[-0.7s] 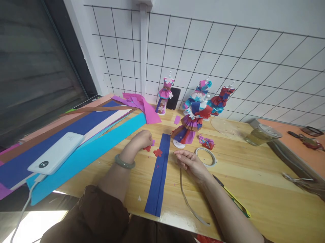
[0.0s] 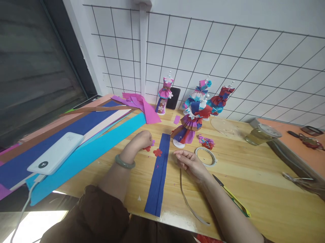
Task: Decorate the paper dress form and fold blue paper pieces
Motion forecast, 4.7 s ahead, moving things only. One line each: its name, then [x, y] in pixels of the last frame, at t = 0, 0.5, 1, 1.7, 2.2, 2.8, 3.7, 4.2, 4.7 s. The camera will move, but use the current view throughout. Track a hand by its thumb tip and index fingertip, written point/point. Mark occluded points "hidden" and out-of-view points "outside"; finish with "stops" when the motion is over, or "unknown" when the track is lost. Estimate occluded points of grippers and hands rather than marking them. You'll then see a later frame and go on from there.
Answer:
purple paper flower: [153, 142] [153, 143] [153, 143] [153, 142] [152, 141] [152, 142] [154, 143] [154, 143] [150, 129]
long white tape strip: [186, 201] [186, 202] [184, 202] [181, 198] [181, 199] [181, 199] [180, 194] stops
left hand: [154, 144]/[150, 149] [154, 144]/[150, 149] [153, 144]/[150, 148] [156, 142]/[149, 147] [153, 143]/[148, 146] [154, 141]/[148, 144] [152, 142]/[149, 145] [150, 141]/[148, 144] [150, 129]/[150, 132]
right hand: [178, 155]/[174, 154] [178, 156]/[174, 154] [179, 154]/[176, 153] [185, 152]/[182, 150] [183, 153]/[180, 151] [183, 153]/[179, 151] [158, 145]/[158, 142] [157, 144]/[156, 142] [160, 145]/[156, 144]

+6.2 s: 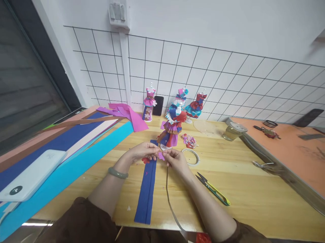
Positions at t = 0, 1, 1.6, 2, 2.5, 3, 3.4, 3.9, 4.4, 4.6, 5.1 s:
purple paper flower: [161, 156] [162, 157] [161, 157] [162, 156] [163, 154] [165, 149] [165, 147] stops
left hand: [161, 151]/[162, 154] [162, 155]/[160, 158] [161, 154]/[161, 157] [160, 151]/[160, 152] [161, 147]/[161, 146] [163, 146]/[163, 145] stops
right hand: [163, 153]/[163, 155] [164, 154]/[163, 154] [163, 154]/[163, 156] [164, 154]/[163, 155] [165, 153]/[164, 154] [169, 149]/[168, 149] [169, 147]/[169, 147] [168, 145]/[168, 146] stops

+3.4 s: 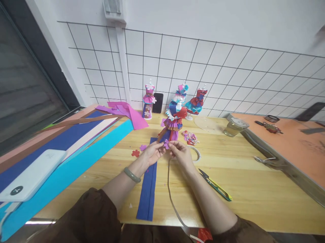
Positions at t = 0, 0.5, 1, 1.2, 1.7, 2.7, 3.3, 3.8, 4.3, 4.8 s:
left hand: [165, 144]/[163, 143] [165, 145]/[164, 140] [165, 144]/[165, 141] [164, 144]/[164, 141] [164, 144]/[164, 141] [165, 148]/[166, 145] [167, 149]/[167, 149] [166, 149]/[164, 151] [167, 151]/[165, 153] [168, 152]/[166, 153]
right hand: [170, 144]/[169, 144] [169, 143]/[169, 143] [168, 141]/[171, 142] [168, 141]/[171, 142] [169, 141]/[171, 142] [171, 142]/[172, 149] [170, 146]/[174, 158] [174, 149]/[177, 157] unknown

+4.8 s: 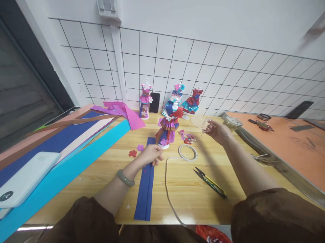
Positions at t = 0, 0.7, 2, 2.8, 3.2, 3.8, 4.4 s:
long white tape strip: [167, 194] [167, 194] [158, 188] [152, 190] [152, 191] [152, 189] [152, 186]
yellow and black thread snips: [210, 183] hidden [206, 179] [180, 172] [179, 173] [178, 172] [176, 170]
string of pink pearl beads: [205, 126] [176, 159] [163, 164] [165, 164] [164, 166] [164, 167] [163, 168]
left hand: [164, 151]/[163, 153] [174, 163]/[178, 154] [166, 159]/[170, 155] [169, 163]/[173, 155] [170, 166]/[174, 158] [171, 167]/[175, 161] [171, 163]/[174, 161]
right hand: [209, 122]/[208, 123] [179, 146]/[175, 146] [211, 185]/[205, 179] [180, 166]/[175, 173] [180, 166]/[173, 173] [178, 164]/[172, 171] [176, 164]/[172, 171]

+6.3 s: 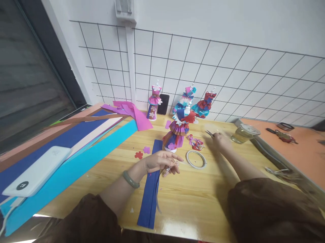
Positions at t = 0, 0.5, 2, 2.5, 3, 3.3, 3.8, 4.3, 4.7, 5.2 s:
long white tape strip: [157, 193] [159, 189] [148, 156] stops
yellow and black thread snips: [211, 135] [212, 212] [188, 186] [187, 183] [186, 181] [184, 178] [184, 176] [183, 175] [189, 171] [183, 163]
clear round plastic lid: [213, 130] [204, 176] [176, 175] stops
string of pink pearl beads: [170, 167] [168, 162] [171, 172] [170, 175] [171, 176] [171, 176] [170, 175] [170, 176] [171, 173] [169, 175]
left hand: [175, 165]/[183, 161] [170, 159]/[179, 155] [176, 171]/[182, 156] [176, 170]/[182, 159] [173, 173]/[183, 164] [173, 173]/[184, 168] [178, 169]/[183, 164] [179, 171]/[181, 160] [176, 168]/[180, 158] [174, 165]/[176, 157]
right hand: [213, 138]/[215, 138] [227, 215]/[213, 206] [185, 171]/[180, 182] [186, 171]/[181, 181] [184, 171]/[180, 182] [183, 170]/[181, 180] [181, 168]/[182, 179] [182, 168]/[182, 178] [188, 165]/[186, 175] [180, 168]/[180, 167]

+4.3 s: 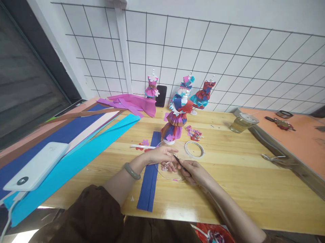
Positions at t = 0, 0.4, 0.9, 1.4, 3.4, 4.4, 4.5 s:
yellow and black thread snips: [181, 165] [187, 161] [181, 154] [192, 153] [191, 154] [210, 137] [206, 135]
string of pink pearl beads: [168, 166] [169, 163] [167, 166] [170, 163] [179, 159] [197, 140] [195, 138]
left hand: [177, 161]/[180, 151] [174, 159]/[178, 149] [172, 155]/[174, 148] [169, 148]/[170, 145] [176, 163]/[175, 165] [174, 155]/[177, 156] [175, 155]/[179, 155]
right hand: [180, 158]/[180, 168] [186, 155]/[184, 164] [179, 158]/[179, 157] [185, 155]/[187, 155] [184, 157]/[184, 156] [202, 142]/[204, 142] [200, 140]/[201, 138]

